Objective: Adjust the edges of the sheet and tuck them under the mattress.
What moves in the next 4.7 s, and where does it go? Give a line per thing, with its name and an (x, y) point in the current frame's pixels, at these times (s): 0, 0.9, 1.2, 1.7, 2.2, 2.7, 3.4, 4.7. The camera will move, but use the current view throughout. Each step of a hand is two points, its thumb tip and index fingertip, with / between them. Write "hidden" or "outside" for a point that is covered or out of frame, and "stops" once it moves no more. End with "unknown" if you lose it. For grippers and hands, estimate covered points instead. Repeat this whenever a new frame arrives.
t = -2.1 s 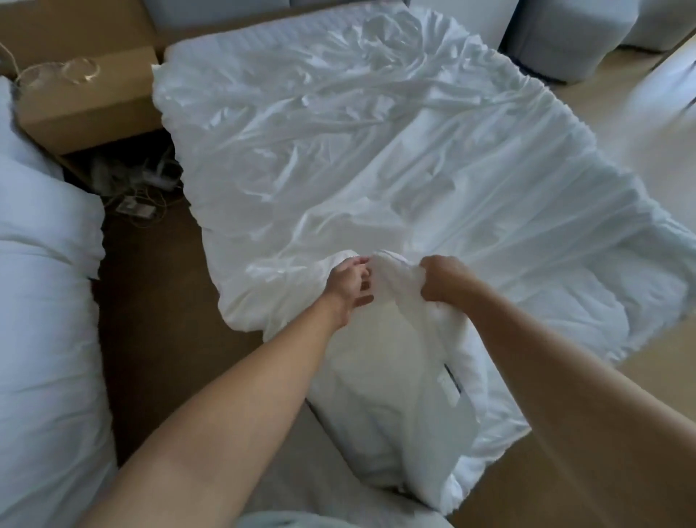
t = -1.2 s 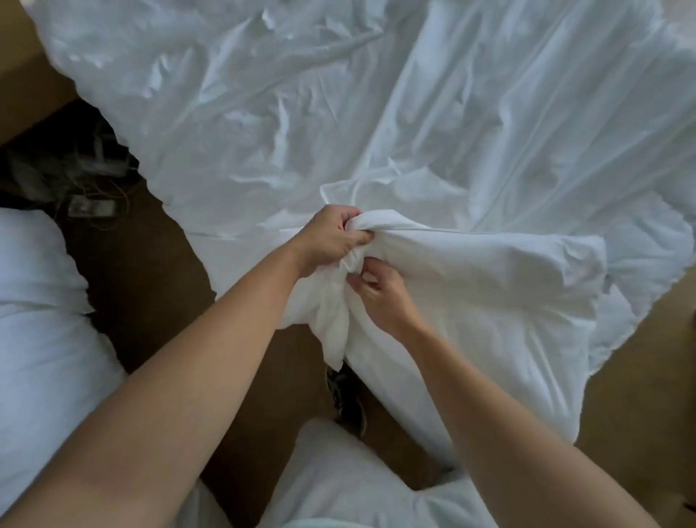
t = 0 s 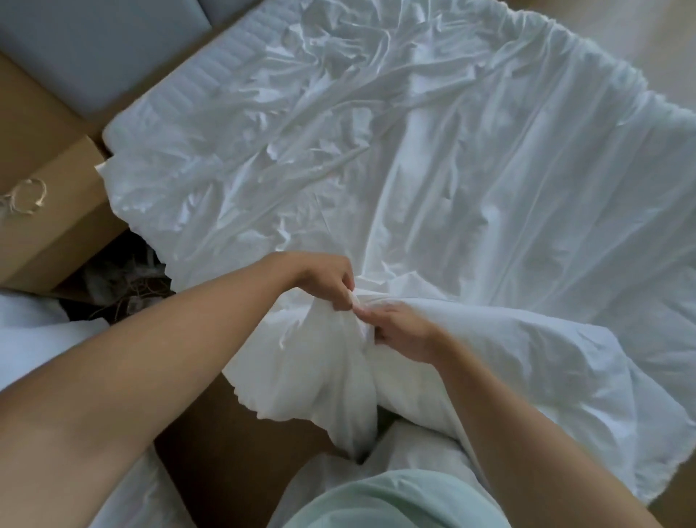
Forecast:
white sheet (duvet cover): (381, 180) (363, 185) (367, 178) (380, 172) (392, 171) (355, 174) (383, 182) (380, 178)
white quilted duvet: (565, 376) (554, 388) (560, 384) (560, 370) (575, 377) (566, 389) (581, 383) (576, 387)
left hand: (338, 307)/(329, 300) (326, 296)/(323, 298) (340, 332)/(331, 312) (341, 348)/(336, 323) (332, 336)/(328, 321) (334, 317)/(322, 325) (334, 342)/(339, 340) (315, 357)/(327, 348)
right hand: (349, 306)/(344, 326) (336, 311)/(332, 329) (357, 313)/(346, 314) (361, 303)/(351, 307) (348, 305)/(337, 308) (316, 337)/(322, 333) (342, 302)/(333, 316) (341, 324)/(328, 316)

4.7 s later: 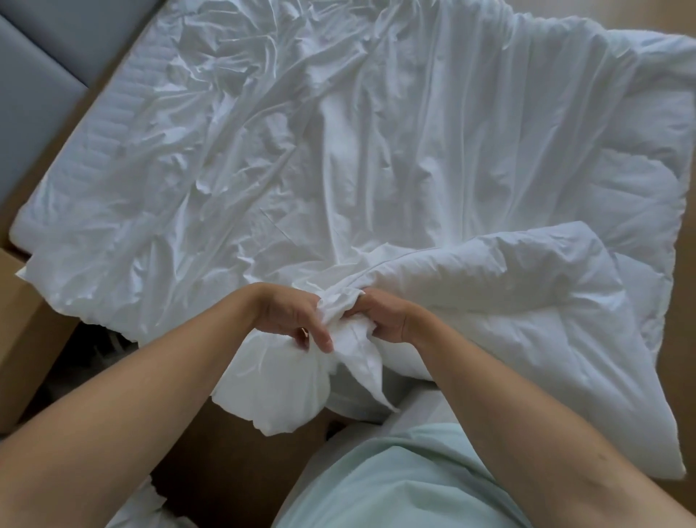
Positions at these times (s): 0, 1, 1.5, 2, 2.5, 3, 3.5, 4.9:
white sheet (duvet cover): (321, 163) (325, 148) (343, 142) (371, 137) (345, 147) (329, 162) (295, 186) (296, 215)
white quilted duvet: (565, 278) (575, 265) (563, 271) (569, 266) (573, 270) (564, 276) (559, 290) (576, 312)
left hand: (328, 354)/(336, 343) (336, 304)/(329, 286) (334, 298)/(361, 295) (368, 292)/(386, 289) (338, 304)/(351, 309) (325, 321)/(337, 320) (328, 361)/(323, 369) (359, 408)/(351, 393)
right hand: (340, 315)/(324, 314) (346, 298)/(340, 300) (539, 242)/(604, 242) (509, 266)/(529, 255) (357, 286)/(329, 258) (362, 337)/(340, 330) (341, 341)/(337, 343) (384, 405)/(373, 403)

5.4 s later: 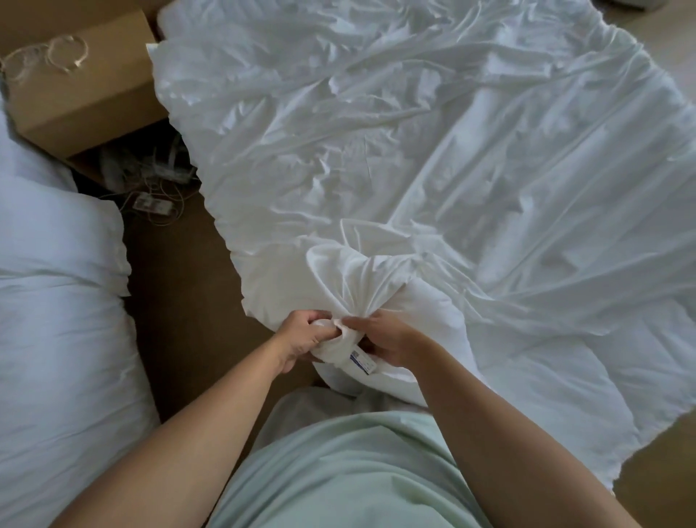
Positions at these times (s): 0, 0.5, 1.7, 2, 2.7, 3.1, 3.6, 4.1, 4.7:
white sheet (duvet cover): (413, 147) (405, 153) (380, 200) (401, 254) (432, 314) (355, 265) (346, 230) (393, 296) (410, 318)
white quilted duvet: (549, 376) (552, 382) (519, 440) (520, 489) (575, 516) (447, 524) (464, 452) (521, 449) (535, 514)
left hand: (344, 328)/(339, 319) (338, 339)/(339, 345) (298, 407)/(303, 409) (290, 446)/(285, 457) (325, 502)/(318, 510) (310, 462)/(309, 467) (298, 489)/(304, 476) (311, 493)/(313, 481) (268, 488)/(262, 465)
right hand: (341, 320)/(338, 321) (344, 322)/(340, 324) (340, 380)/(338, 386) (353, 431)/(350, 431) (312, 401)/(338, 390) (323, 371)/(341, 374) (325, 312)/(344, 303) (338, 498)/(342, 446) outside

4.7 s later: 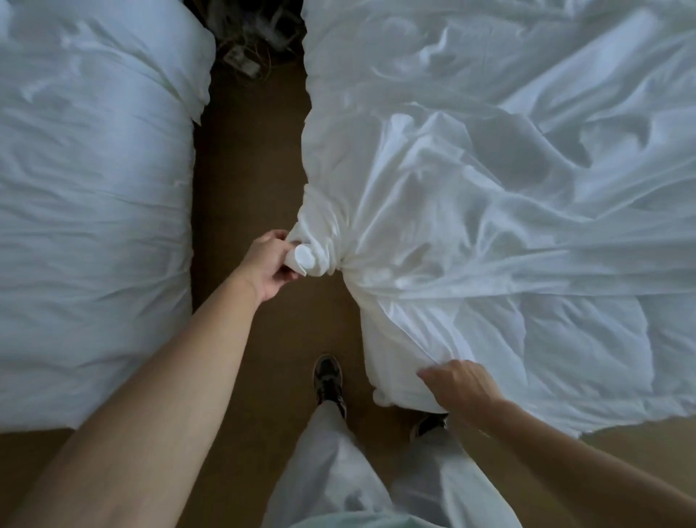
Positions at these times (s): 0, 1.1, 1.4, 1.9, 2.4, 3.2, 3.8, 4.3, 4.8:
white sheet (duvet cover): (500, 131) (478, 153) (450, 173) (430, 214) (470, 180) (444, 155) (452, 163) (457, 187) (464, 192)
white quilted duvet: (544, 354) (512, 350) (483, 350) (500, 348) (535, 351) (525, 292) (537, 316) (546, 343) (554, 350)
left hand: (298, 250)/(297, 235) (312, 257)/(324, 246) (319, 253)/(328, 255) (327, 263)/(334, 268) (304, 291)/(312, 291) (321, 313)/(330, 310) (330, 268)/(327, 277) (329, 267)/(321, 277) (326, 274)/(314, 286)
right hand: (427, 372)/(430, 381) (335, 244)/(346, 245) (335, 255)/(343, 264) (372, 298)/(393, 291) (411, 255)/(429, 263) (369, 222)/(374, 222) (376, 265)/(403, 249) (399, 292)/(396, 286) (444, 393)/(436, 389)

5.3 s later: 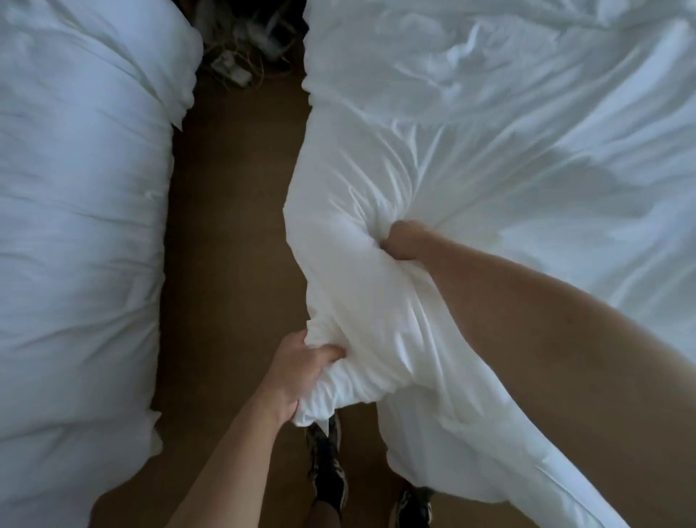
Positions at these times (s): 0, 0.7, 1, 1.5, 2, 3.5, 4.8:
white sheet (duvet cover): (495, 147) (492, 122) (497, 132) (485, 146) (514, 170) (552, 208) (585, 245)
white quilted duvet: (560, 484) hidden hidden hidden (594, 459) outside outside
left hand: (351, 353)/(353, 343) (351, 339)/(352, 330) (413, 271)/(400, 270) (407, 319)/(386, 323) (386, 329)/(364, 309) (373, 378)/(375, 369) (382, 416)/(395, 392)
right hand: (380, 243)/(401, 236) (365, 250)/(391, 221) (372, 179)/(385, 194) (416, 260)/(442, 250) (420, 257)/(443, 217) (593, 354)/(571, 311) (500, 366)/(496, 370)

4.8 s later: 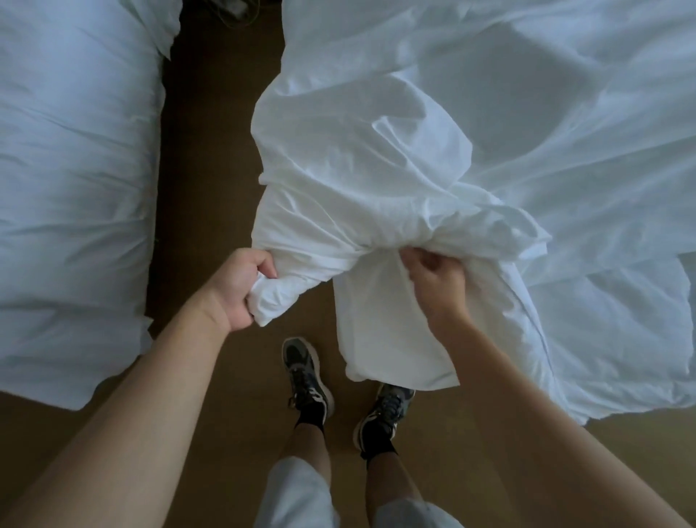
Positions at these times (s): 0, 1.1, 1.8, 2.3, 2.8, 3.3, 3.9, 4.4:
white sheet (duvet cover): (478, 109) (435, 120) (453, 123) (477, 113) (467, 91) (423, 83) outside outside
white quilted duvet: (598, 337) (519, 316) (575, 293) (598, 313) (582, 312) hidden hidden hidden
left hand: (279, 277)/(295, 259) (285, 220)/(278, 184) (269, 140)/(291, 99) (290, 173)/(306, 168) (322, 304)/(328, 295) (267, 149)/(293, 166) (340, 103)/(304, 101) (329, 58)/(330, 67)
right hand: (403, 246)/(404, 253) (325, 208)/(339, 217) (347, 192)/(365, 179) unknown

